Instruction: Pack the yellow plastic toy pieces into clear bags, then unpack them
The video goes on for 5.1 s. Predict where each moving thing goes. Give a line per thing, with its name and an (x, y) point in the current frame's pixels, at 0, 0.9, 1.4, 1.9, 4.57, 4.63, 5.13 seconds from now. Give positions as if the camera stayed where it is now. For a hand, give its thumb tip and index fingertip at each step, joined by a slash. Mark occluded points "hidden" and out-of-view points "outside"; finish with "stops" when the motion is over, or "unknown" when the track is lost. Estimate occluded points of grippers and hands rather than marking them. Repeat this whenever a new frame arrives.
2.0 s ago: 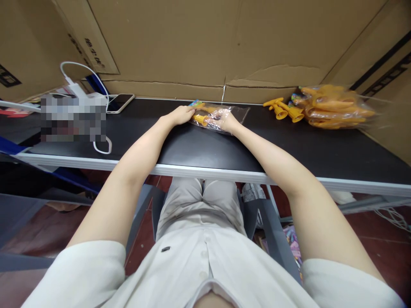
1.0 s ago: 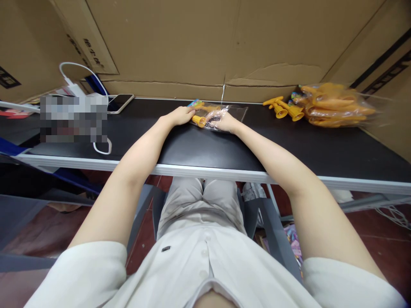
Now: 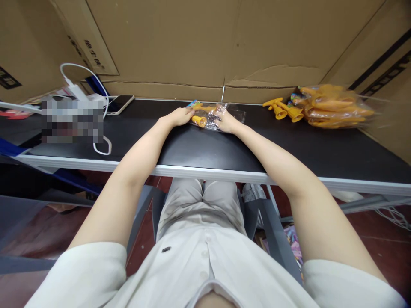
clear plastic bag with colorful header: (216, 116) (217, 118) (217, 117) (217, 117) (197, 110) stops
yellow plastic toy horn: (199, 121) (201, 121) (201, 121) (201, 120) (184, 116) stops
yellow plastic toy horn: (277, 109) (277, 109) (277, 109) (277, 109) (259, 103) (255, 107) (247, 114)
left hand: (193, 111)/(196, 110) (193, 106)/(195, 112) (195, 106)/(194, 113) (193, 106)/(195, 113) (179, 109)/(180, 108) stops
right hand: (208, 122)/(205, 115) (213, 124)/(208, 121) (212, 125)/(206, 116) (209, 126)/(203, 117) (246, 97)/(251, 95) (239, 103)/(245, 101) (235, 118)/(237, 109)

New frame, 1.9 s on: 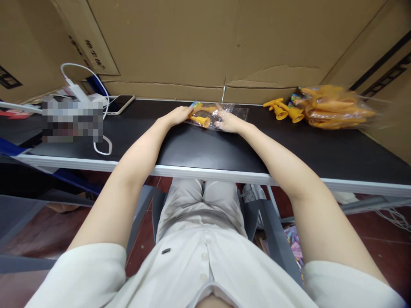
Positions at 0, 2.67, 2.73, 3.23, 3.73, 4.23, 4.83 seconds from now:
clear plastic bag with colorful header: (217, 117) (197, 111) (197, 111) (197, 110) (199, 114) stops
yellow plastic toy horn: (201, 121) (184, 116) (184, 116) (184, 115) (187, 119) stops
yellow plastic toy horn: (277, 110) (259, 104) (255, 107) (248, 115) (246, 116) (240, 114) (228, 120)
left hand: (193, 107)/(195, 113) (179, 109)/(181, 108) (180, 108)/(182, 107) (179, 109)/(180, 109) (183, 114)/(187, 107) stops
right hand: (209, 126)/(204, 117) (247, 97)/(252, 96) (239, 104)/(245, 101) (236, 118)/(237, 110) (237, 120)/(236, 110) (230, 118)/(230, 109) (231, 120)/(233, 118)

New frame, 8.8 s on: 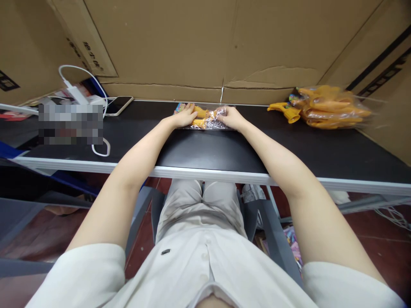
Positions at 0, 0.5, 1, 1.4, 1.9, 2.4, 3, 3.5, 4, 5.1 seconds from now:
clear plastic bag with colorful header: (204, 117) (204, 116) (203, 115) (192, 111) (193, 112) (197, 113) (202, 115) stops
yellow plastic toy horn: (289, 113) (289, 113) (289, 113) (289, 112) (244, 118) (239, 111) (223, 115) (216, 113) (212, 119) (204, 121)
left hand: (196, 112)/(194, 104) (196, 111)/(194, 104) (194, 109)/(193, 106) (184, 108)/(183, 104) (185, 108)/(184, 105) (190, 110)/(188, 106) (195, 112)/(195, 106) (195, 107)/(194, 104) (197, 105)/(194, 102) unknown
right hand: (214, 119)/(213, 111) (215, 125)/(210, 118) (254, 104)/(251, 98) (265, 113)/(271, 108) (243, 119)/(239, 115) (244, 115)/(242, 114) (225, 121)/(224, 118) (217, 118)/(219, 117) (216, 123)/(216, 117) (216, 121)/(216, 116)

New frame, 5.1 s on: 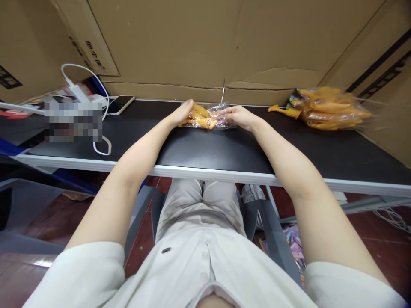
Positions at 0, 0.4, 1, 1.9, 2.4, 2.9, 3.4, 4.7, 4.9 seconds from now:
yellow plastic toy horn: (286, 111) (286, 111) (286, 111) (281, 112) (257, 115) (246, 108) (227, 112) (214, 119) (214, 119)
right hand: (216, 121)/(217, 116) (219, 118)/(219, 113) (217, 118)/(219, 113) (278, 120)/(284, 110) (264, 116)/(258, 110) (249, 111)/(245, 108) (234, 114)/(229, 112) (224, 114)/(223, 106) (223, 114)/(227, 109)

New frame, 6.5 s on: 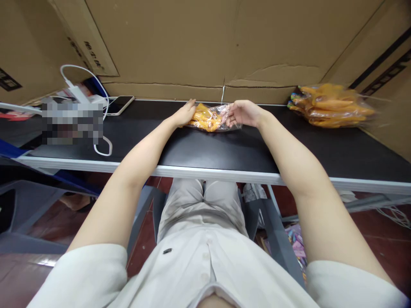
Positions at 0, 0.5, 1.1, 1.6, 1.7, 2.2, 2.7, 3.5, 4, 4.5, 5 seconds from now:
clear plastic bag with colorful header: (210, 117) (211, 120) (216, 126) (215, 125) (215, 125) (211, 125) (209, 127) (208, 127) (208, 130) (210, 128) (210, 127)
left hand: (193, 106)/(194, 100) (196, 111)/(198, 105) (197, 111)/(200, 114) stops
right hand: (221, 111)/(222, 115) (232, 111)/(235, 110) (236, 113)/(238, 113) (236, 118)/(236, 113) (234, 119)/(234, 113) (230, 113)/(230, 112) (225, 110)/(225, 110) (226, 114)/(226, 109) (228, 114)/(227, 110) (232, 117)/(229, 113) (224, 112)/(230, 112)

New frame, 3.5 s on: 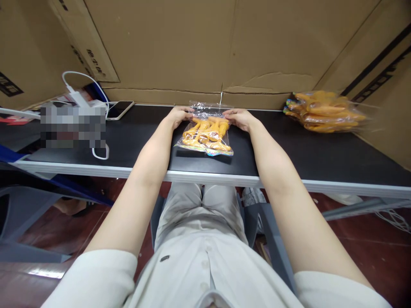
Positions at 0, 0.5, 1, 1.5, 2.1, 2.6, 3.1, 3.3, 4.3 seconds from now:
clear plastic bag with colorful header: (206, 132) (206, 134) (208, 132) (208, 132) (206, 132) (209, 132) (234, 98) (273, 81) (341, 92)
left hand: (193, 118)/(194, 112) (191, 118)/(191, 113) (187, 120)/(191, 117) (190, 118)/(192, 120) (196, 118)/(199, 111) (202, 111)/(210, 104) (186, 108)/(190, 102) (186, 112)/(190, 106) (191, 116)/(194, 109)
right hand: (224, 119)/(224, 115) (226, 119)/(225, 115) (229, 122)/(227, 118) (222, 118)/(228, 117) (220, 123)/(227, 120) (222, 120)/(223, 118) (250, 95)/(248, 94) (279, 79)/(270, 80) (328, 70)/(306, 74)

